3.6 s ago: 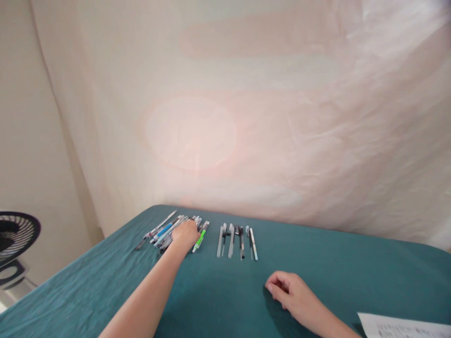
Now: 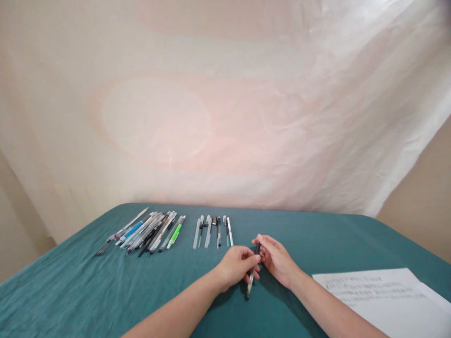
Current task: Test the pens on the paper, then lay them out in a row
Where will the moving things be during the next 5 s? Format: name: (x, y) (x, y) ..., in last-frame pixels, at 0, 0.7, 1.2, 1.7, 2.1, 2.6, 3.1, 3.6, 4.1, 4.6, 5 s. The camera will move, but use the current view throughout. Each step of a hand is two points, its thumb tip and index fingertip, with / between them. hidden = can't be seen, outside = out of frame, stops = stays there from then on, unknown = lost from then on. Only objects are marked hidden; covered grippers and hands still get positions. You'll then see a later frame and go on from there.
clear pen with black grip: (253, 269) (253, 268) (253, 270) (253, 270) (254, 266) (249, 259) (246, 256) (250, 259) (252, 264) (249, 262) (247, 250)
small pen tip cone: hidden hidden hidden (261, 240) (260, 230) (230, 221) (230, 220) (230, 220) (230, 220) hidden hidden
thin ink refill: hidden hidden hidden hidden hidden hidden hidden (250, 227) (248, 230) (235, 233) hidden
left hand: (262, 257)/(260, 265) (262, 257)/(260, 264) (262, 256)/(260, 266) (262, 259)/(261, 270) (262, 258)/(260, 265) (255, 247)/(255, 254) (247, 240)/(254, 247) (251, 244)/(256, 253) (256, 251)/(259, 259) (252, 246)/(257, 256) (244, 239)/(252, 245)
right hand: (261, 238)/(256, 241) (260, 238)/(257, 244) (261, 237)/(256, 243) (263, 235)/(260, 235) (260, 228)/(259, 231) (231, 219)/(234, 223) (242, 217)/(240, 224) (250, 218)/(246, 221) (245, 209)/(246, 214) (235, 219)/(237, 225) (246, 245)/(248, 251)

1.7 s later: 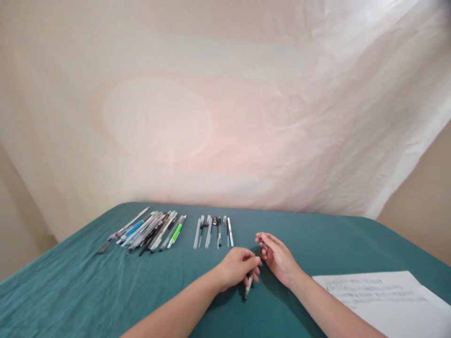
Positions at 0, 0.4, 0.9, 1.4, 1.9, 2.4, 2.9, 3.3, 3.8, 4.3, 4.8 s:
clear pen with black grip: (252, 271) (253, 267) (249, 260) (246, 257) (249, 260) (251, 265) (249, 263) (247, 251) (238, 236) stops
small pen tip cone: (261, 241) (260, 231) (230, 221) (230, 221) (230, 221) (230, 221) hidden hidden hidden hidden hidden
thin ink refill: hidden hidden hidden hidden (250, 227) (248, 231) (235, 234) hidden hidden hidden (233, 238)
left hand: (262, 260)/(261, 271) (262, 259)/(260, 266) (255, 248)/(255, 255) (247, 241)/(254, 248) (251, 245)/(255, 254) (256, 252)/(259, 260) (252, 247)/(256, 257) (245, 240)/(251, 246) (230, 232)/(229, 229) (232, 235)/(230, 230) (211, 222)/(212, 219)
right hand: (263, 236)/(260, 236) (260, 229)/(259, 232) (231, 220)/(234, 223) (242, 218)/(240, 225) (250, 219)/(246, 222) (245, 210)/(246, 215) (235, 219)/(237, 226) (246, 246)/(248, 252) (238, 243)/(242, 246) (236, 236)/(239, 239) (250, 254)/(250, 256)

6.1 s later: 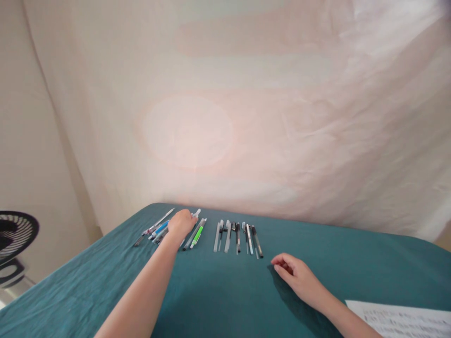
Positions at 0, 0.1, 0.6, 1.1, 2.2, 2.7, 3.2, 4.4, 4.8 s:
frosted gray pen: (190, 223) (196, 221) (255, 252) (282, 276) (276, 276) (277, 280) (278, 275) (277, 276) (286, 265)
translucent pen cap: (197, 213) (204, 209) (268, 230) (290, 251) (287, 251) (286, 250) (274, 235) (261, 225) (261, 225)
left hand: (199, 218)/(192, 221) (204, 215)/(199, 218) (267, 237)/(269, 242) (293, 249)/(295, 260) (291, 250)/(287, 261) (287, 247)/(291, 262) (282, 251)/(283, 257) (277, 247)/(280, 254) (286, 251)/(293, 257)
right hand: (277, 267)/(273, 267) (277, 266)/(273, 267) (280, 255)/(276, 261) (294, 245)/(284, 246) (290, 248)/(286, 258) (291, 246)/(283, 249) (274, 231)/(275, 232) (280, 246)/(279, 254) (290, 240)/(287, 247)

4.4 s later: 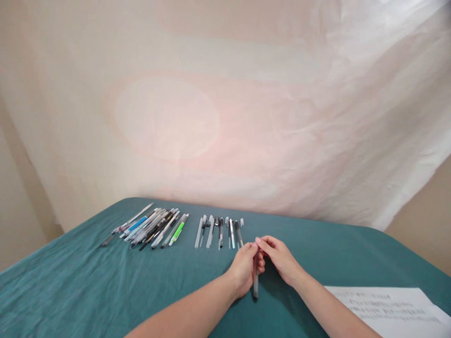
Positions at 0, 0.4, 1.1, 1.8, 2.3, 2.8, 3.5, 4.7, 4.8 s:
frosted gray pen: (256, 270) (265, 259) (242, 228) (244, 231) stops
left hand: (258, 242)/(260, 249) (266, 246)/(272, 252) (238, 221)/(239, 221) (241, 224)/(241, 225) (241, 224)/(240, 227) stops
right hand: (260, 241)/(259, 249) (271, 235)/(267, 242) (271, 235)/(259, 248) (264, 242)/(260, 254) (265, 241)/(260, 254) (263, 242)/(258, 250) (262, 243)/(258, 251) (257, 247)/(254, 254) (257, 249)/(255, 255)

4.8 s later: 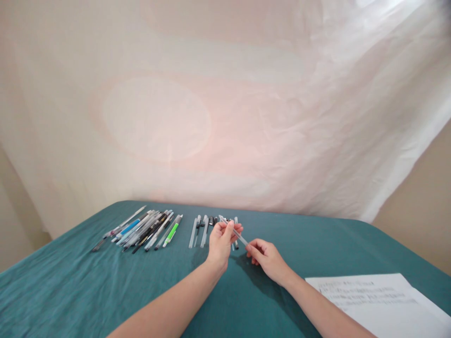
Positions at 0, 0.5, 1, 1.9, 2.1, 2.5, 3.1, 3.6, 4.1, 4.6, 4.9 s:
frosted gray pen: (235, 232) (233, 231) (218, 216) (240, 241) (239, 241) (237, 241) (235, 241) (235, 241) (236, 242) (236, 242) (236, 237)
left hand: (233, 222)/(231, 226) (232, 221)/(229, 226) (216, 209)/(215, 212) (238, 228)/(240, 230) (238, 229)/(241, 232) (236, 229)/(240, 231) (234, 228)/(237, 231) (234, 228)/(238, 231) (236, 229)/(240, 232) (235, 229)/(240, 232) (233, 225)/(238, 227)
right hand: (248, 246)/(247, 253) (247, 249)/(248, 252) (247, 248)/(245, 256) (247, 235)/(248, 245) (245, 239)/(247, 245) (244, 238)/(247, 241) (240, 223)/(236, 219) (244, 226)/(244, 225) (240, 235)/(241, 234) (240, 233)/(240, 234) (239, 233)/(241, 241)

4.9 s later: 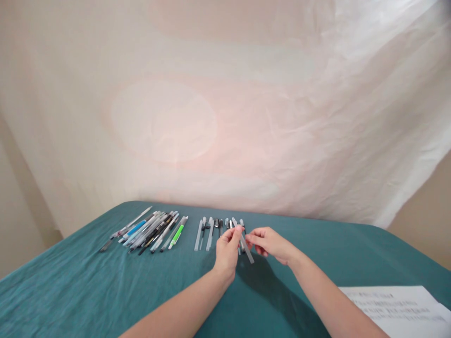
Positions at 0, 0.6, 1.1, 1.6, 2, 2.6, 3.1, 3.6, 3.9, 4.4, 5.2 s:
frosted gray pen: (244, 241) (256, 235) (252, 236) stops
green and white pen: (178, 233) (178, 233) (178, 233) (178, 233) (177, 233) (175, 234) (223, 231) (268, 255) (267, 262) stops
left hand: (241, 229)/(245, 230) (237, 229)/(240, 231) (238, 231)/(240, 234) (232, 223)/(234, 220) (189, 219)/(190, 218) (187, 228)/(185, 225) (229, 220)/(229, 225) (266, 240)/(269, 242) (267, 242)/(269, 249) stops
right hand: (247, 237)/(249, 246) (254, 236)/(255, 237) (253, 235)/(252, 237) (253, 236)/(251, 240) (255, 234)/(256, 246) (259, 231)/(256, 237) (258, 231)/(256, 238) (268, 221)/(264, 232) (263, 229)/(269, 241) (266, 231)/(271, 241) (268, 229)/(264, 236)

